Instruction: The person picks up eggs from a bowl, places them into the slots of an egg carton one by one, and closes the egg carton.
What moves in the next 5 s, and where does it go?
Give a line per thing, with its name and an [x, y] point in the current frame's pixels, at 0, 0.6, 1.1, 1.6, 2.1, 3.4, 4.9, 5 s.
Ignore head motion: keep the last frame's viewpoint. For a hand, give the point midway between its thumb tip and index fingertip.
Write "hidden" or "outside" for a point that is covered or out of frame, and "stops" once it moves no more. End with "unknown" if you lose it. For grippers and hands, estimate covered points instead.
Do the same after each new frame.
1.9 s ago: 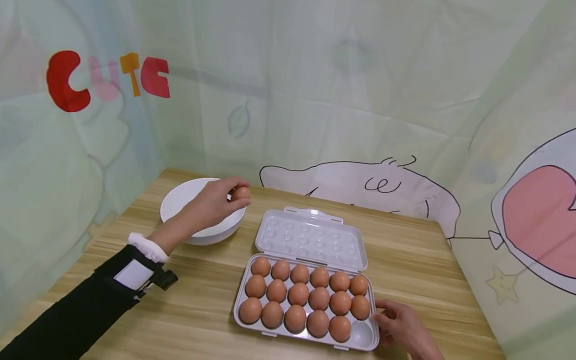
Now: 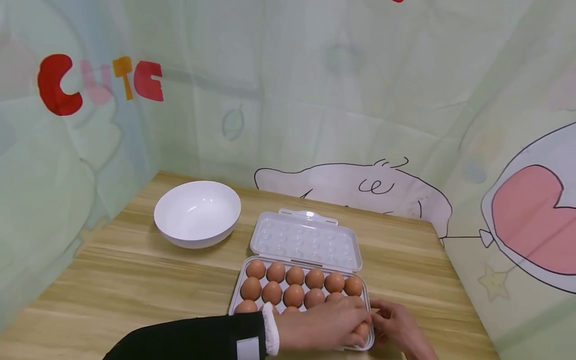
left hand: [354, 331] [354, 331] [356, 335] [356, 332] [355, 332] [252, 225] [259, 216] [259, 216]
right hand: [355, 308] [354, 308] [355, 307] [354, 306] [354, 306] [358, 260] [337, 235] [337, 233]

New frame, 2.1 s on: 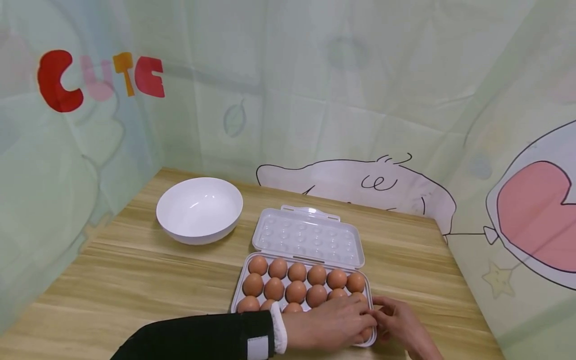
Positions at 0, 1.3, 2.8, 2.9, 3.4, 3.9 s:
left hand: [358, 329] [254, 222] [260, 213] [261, 213] [260, 204] [258, 185]
right hand: [356, 303] [360, 258] [339, 232] [339, 230] [349, 214] [358, 209]

